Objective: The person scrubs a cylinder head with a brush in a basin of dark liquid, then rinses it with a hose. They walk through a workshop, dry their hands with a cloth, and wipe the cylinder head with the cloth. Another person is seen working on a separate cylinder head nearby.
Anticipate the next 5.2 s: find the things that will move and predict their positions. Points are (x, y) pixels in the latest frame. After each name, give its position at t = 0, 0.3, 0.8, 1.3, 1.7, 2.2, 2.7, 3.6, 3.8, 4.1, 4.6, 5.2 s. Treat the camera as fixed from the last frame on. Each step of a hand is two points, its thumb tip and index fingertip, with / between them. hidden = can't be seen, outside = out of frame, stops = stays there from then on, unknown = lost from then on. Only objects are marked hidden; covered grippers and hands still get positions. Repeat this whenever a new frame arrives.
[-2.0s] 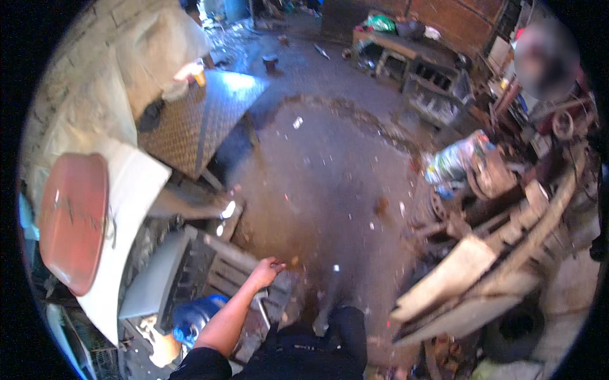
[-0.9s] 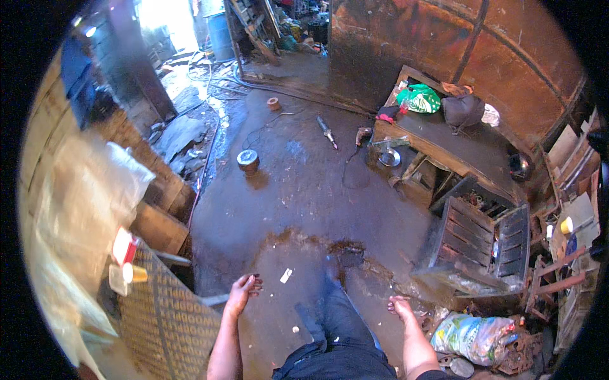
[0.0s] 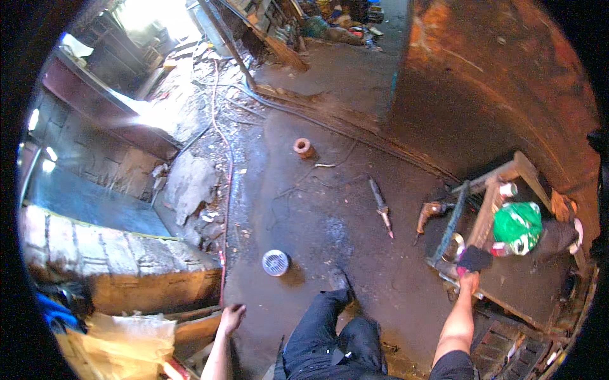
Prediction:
pink and black cloth: (473, 260) (397, 190) (339, 39) outside outside outside outside outside outside outside outside outside
left hand: (245, 308)/(245, 308) (262, 184)/(266, 190) (270, 28)/(292, 34) outside outside outside outside outside outside outside outside outside
right hand: (458, 270)/(465, 273) (417, 210)/(408, 205) (357, 52)/(345, 56) (331, 16)/(338, 9) outside outside outside outside outside outside outside outside

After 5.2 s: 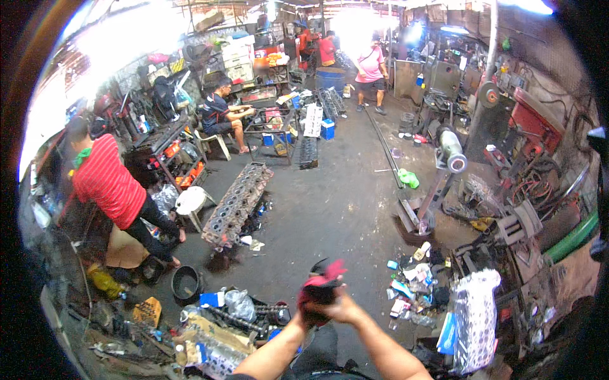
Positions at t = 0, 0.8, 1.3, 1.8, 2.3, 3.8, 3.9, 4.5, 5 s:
pink and black cloth: (321, 288) (368, 136) (350, 106) (374, 90) (361, 79) (377, 62) (374, 61) (354, 55) (363, 52)
left hand: (303, 277)/(327, 273) (355, 154)/(355, 155) (350, 107)/(357, 108) (365, 81)/(372, 86) (362, 68)/(362, 70) (356, 56)/(360, 59) (355, 57)/(359, 59) (349, 53)/(352, 54) (361, 49)/(363, 51)
right hand: (318, 295)/(323, 284) (363, 134)/(364, 135) (347, 103)/(355, 99) (380, 98)/(376, 98) (363, 77)/(361, 79) (377, 61)/(377, 62) (375, 59)/(373, 60) (353, 56)/(352, 56) (363, 54)/(364, 53)

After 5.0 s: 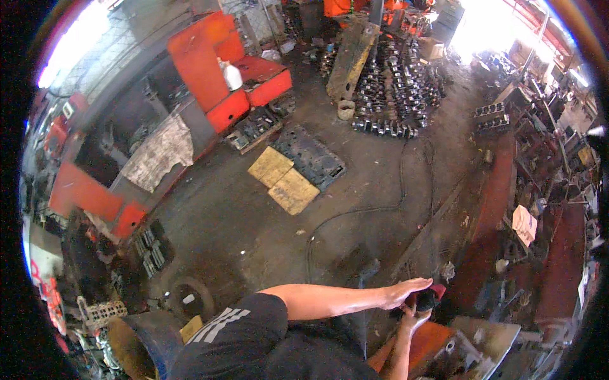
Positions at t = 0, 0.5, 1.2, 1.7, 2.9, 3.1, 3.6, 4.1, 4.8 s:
pink and black cloth: (423, 298) (482, 145) (511, 108) (491, 71) (480, 49) (482, 46) (482, 41) (479, 40) (478, 35)
left hand: (429, 280)/(433, 287) (470, 118)/(484, 133) (497, 87)/(501, 97) (484, 62)/(493, 69) (479, 48)/(481, 52) (481, 46)/(482, 48) (480, 39)/(481, 41) (479, 41)/(479, 42) (479, 36)/(478, 36)
right hand: (414, 298)/(425, 292) (490, 147)/(478, 143) (511, 106)/(511, 107) (492, 73)/(486, 72) (481, 47)/(481, 48) (482, 44)/(483, 46) (489, 41)/(485, 41) (481, 37)/(480, 39) (480, 33)/(478, 34)

